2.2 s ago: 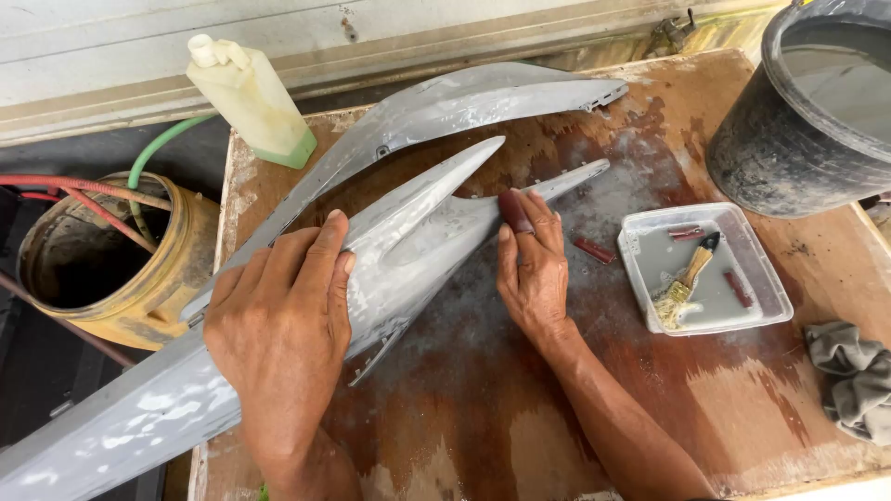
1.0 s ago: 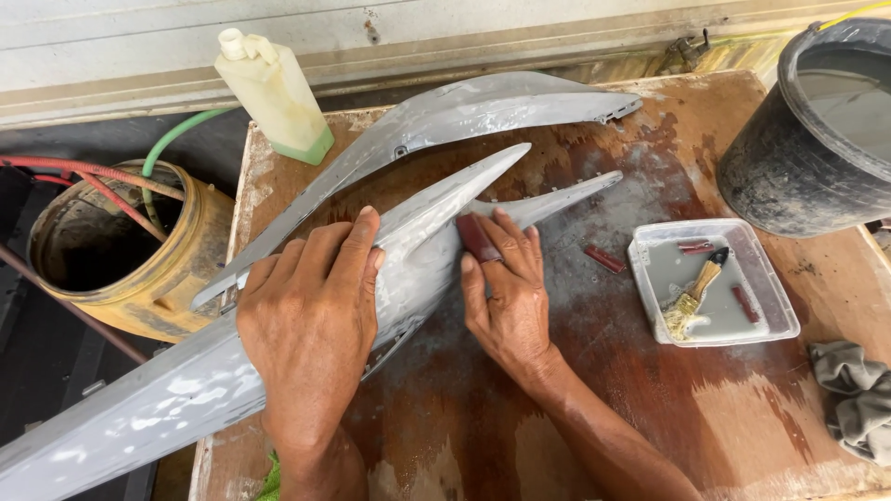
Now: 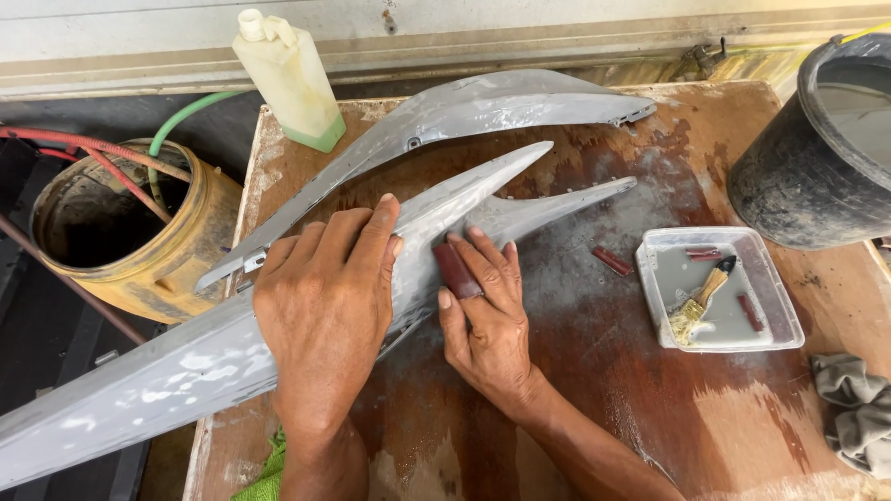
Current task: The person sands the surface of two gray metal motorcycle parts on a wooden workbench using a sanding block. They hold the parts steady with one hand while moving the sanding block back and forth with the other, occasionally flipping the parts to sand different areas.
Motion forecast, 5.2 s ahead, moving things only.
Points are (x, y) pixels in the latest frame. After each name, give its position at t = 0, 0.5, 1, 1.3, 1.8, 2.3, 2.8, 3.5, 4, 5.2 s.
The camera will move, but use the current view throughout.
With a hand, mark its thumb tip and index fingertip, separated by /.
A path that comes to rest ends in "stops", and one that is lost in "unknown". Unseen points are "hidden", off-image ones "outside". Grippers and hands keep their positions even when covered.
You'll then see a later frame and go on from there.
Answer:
forked gray motorcycle fairing: (390, 281) (385, 280) (384, 280) (387, 282) (382, 286) (382, 288) (387, 292) (407, 254) (426, 273) (401, 272)
maroon sandpaper roll: (457, 270) (487, 254) (525, 235) (541, 227) (542, 231) (600, 219) (642, 247) (594, 269) (585, 276) hidden
left hand: (393, 244)/(388, 202) (392, 246)/(388, 207) (397, 249)/(391, 211) (397, 252)/(395, 212) (395, 255)/(389, 221) (395, 259)/(392, 223) (411, 270)/(391, 219) (394, 208)/(394, 199) (413, 235)/(406, 233) (634, 296)/(636, 278)
right hand: (439, 292)/(436, 267) (473, 272)/(468, 251) (514, 252)/(505, 253) (526, 245)/(518, 238) (530, 249)/(524, 237) (591, 233)/(587, 255) (637, 263)/(630, 247) (583, 284)/(593, 302) (573, 299)/(587, 314) (652, 311)/(641, 294)

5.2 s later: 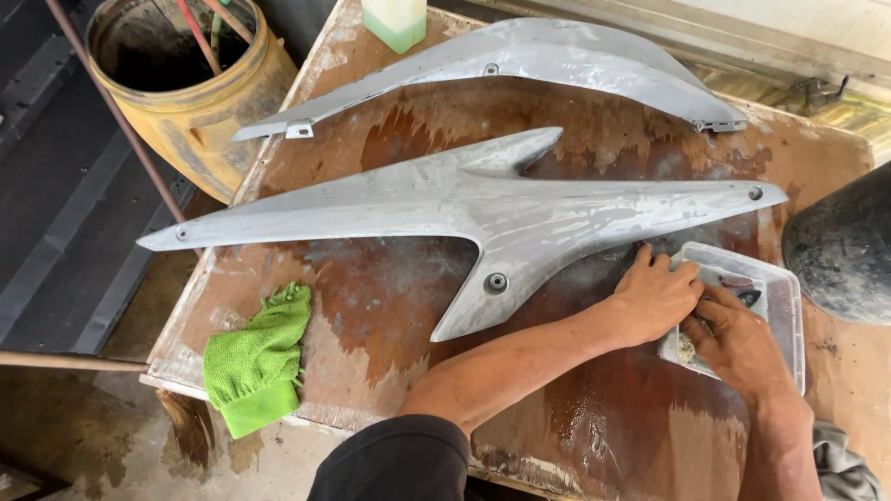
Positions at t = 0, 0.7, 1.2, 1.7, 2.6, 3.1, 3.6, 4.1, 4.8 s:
forked gray motorcycle fairing: (452, 203) (452, 203) (452, 203) (462, 203) (461, 225) (527, 149) (523, 165) (515, 166) (460, 145)
maroon sandpaper roll: hidden hidden (702, 318) (621, 282) (608, 266) (648, 232) (647, 195) (578, 228) (546, 185)
left hand: (669, 308)/(678, 292) (667, 314)/(679, 293) (663, 315)/(703, 286) (574, 210)/(562, 178) (521, 153)/(478, 148) (526, 67)/(485, 70) (517, 109)/(478, 87) (506, 89)/(470, 75) (433, 47)/(407, 33)
right hand: (685, 326)/(679, 307) (694, 327)/(701, 319) (691, 337)/(711, 350) (595, 290)/(611, 309) (593, 270)/(587, 263) (614, 245)/(641, 220) (627, 201)/(629, 219) (547, 206)/(532, 222) (517, 184)/(505, 172)

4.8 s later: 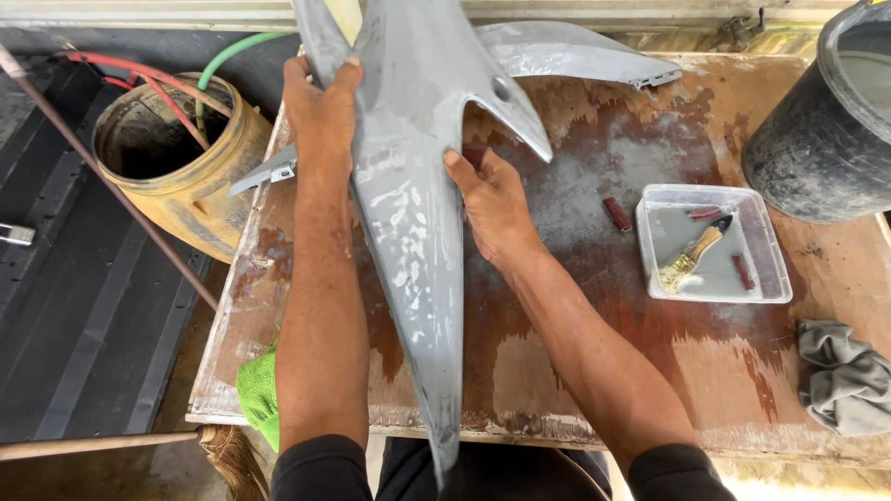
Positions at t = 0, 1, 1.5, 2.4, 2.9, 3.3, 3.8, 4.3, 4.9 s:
forked gray motorcycle fairing: (404, 146) (299, 175) (240, 199) (441, 216) (465, 219) (447, 230) (476, 231) (470, 226) (481, 228)
maroon sandpaper roll: (475, 156) (363, 130) (296, 122) (482, 143) (506, 151) (535, 136) (573, 179) (580, 187) (710, 234)
left hand: (353, 67)/(330, 62) (220, 175)/(204, 188) (189, 226)/(177, 257) (485, 260)/(447, 251) (492, 272)/(525, 270) (502, 210)/(497, 179) (542, 209)/(527, 164) (557, 210)/(559, 176) (686, 280)/(651, 263)
right hand: (447, 160)/(440, 155) (345, 150)/(354, 147) (294, 156)/(307, 142) (466, 154)/(481, 163) (499, 163)/(504, 161) (522, 146)/(542, 158) (559, 201)/(574, 201) (565, 209)/(577, 203) (681, 256)/(717, 251)

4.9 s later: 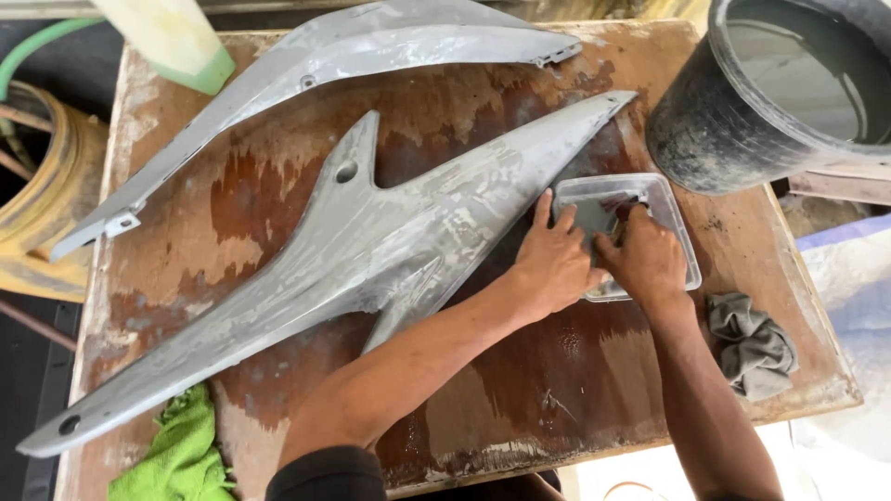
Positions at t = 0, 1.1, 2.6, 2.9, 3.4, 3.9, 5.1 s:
forked gray motorcycle fairing: (393, 244) (382, 248) (392, 252) (350, 254) (348, 256) (343, 257) (353, 262)
maroon sandpaper roll: (622, 218) (583, 132) (658, 202) (464, 247) (434, 264) (391, 341) (441, 242)
wooden paintbrush with black tip: hidden (564, 160) (625, 225) stops
left hand: (605, 278)/(571, 258) (408, 212)/(399, 171) (438, 204)/(422, 173) (385, 203)/(385, 177) (376, 202)/(376, 181) (372, 194)/(369, 177) (388, 205)/(385, 183)
right hand: (598, 243)/(630, 234) (570, 162)/(572, 152) (659, 207)/(657, 231) (456, 265)/(456, 252) (422, 292)/(420, 251) (391, 362)/(369, 332) (423, 288)/(426, 224)

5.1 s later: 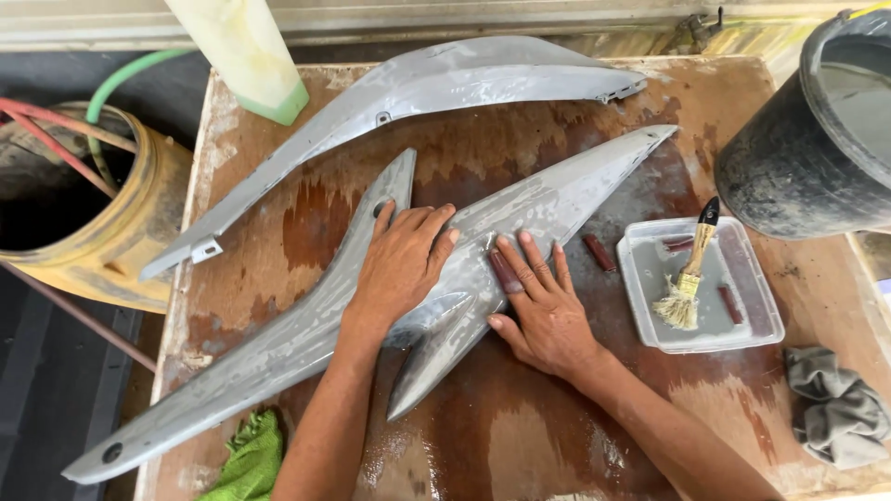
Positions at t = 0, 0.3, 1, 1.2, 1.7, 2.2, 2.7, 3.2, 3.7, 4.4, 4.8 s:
forked gray motorcycle fairing: (411, 285) (412, 280) (413, 286) (412, 283) (413, 285) (409, 282) (411, 279) (398, 279) (405, 272) (406, 267) (408, 264)
maroon sandpaper roll: (505, 271) (525, 245) (532, 234) (528, 246) (497, 297) (509, 294) (501, 307) (485, 324) (457, 322) (435, 337) (427, 350)
left hand: (454, 234)/(450, 210) (450, 231)/(451, 211) (452, 232)/(452, 212) (452, 232)/(454, 211) (453, 230)/(452, 209) (451, 232)/(449, 212) (451, 231)/(451, 210) (446, 227)/(446, 206) (443, 220)/(442, 200) (441, 208)/(440, 204) (442, 206)/(439, 207)
right hand: (484, 319)/(490, 252) (506, 283)/(515, 228) (517, 265)/(517, 221) (514, 280)/(511, 232) (487, 333)/(480, 287) (494, 320)/(490, 284) (495, 319)/(487, 304) (477, 335)/(471, 318) (451, 336)/(449, 318) (428, 350)/(428, 341) (418, 369)/(413, 356)

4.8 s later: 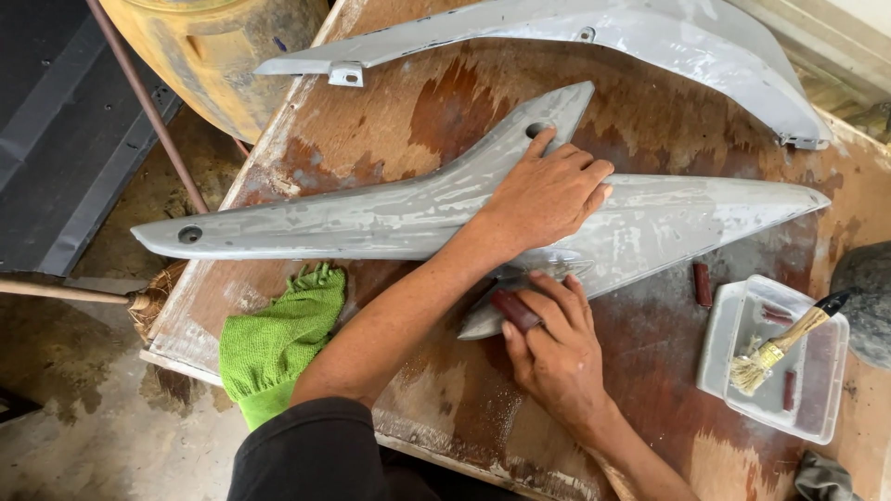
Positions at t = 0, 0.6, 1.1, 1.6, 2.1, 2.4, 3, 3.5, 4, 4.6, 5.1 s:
maroon sandpaper roll: (517, 312) (493, 323) (553, 291) (528, 312) (565, 294) (546, 298) (564, 286) (550, 296) (587, 279) (525, 316) (526, 279)
right hand: (500, 325)/(498, 311) (485, 334)/(478, 315) (544, 302)/(545, 289) (512, 321)/(514, 299) (550, 300)/(557, 296) (534, 302)/(541, 295) (551, 287)/(553, 274) (537, 303)/(535, 285) (572, 284)/(573, 273) (515, 326)/(514, 326) (512, 291)/(529, 292)

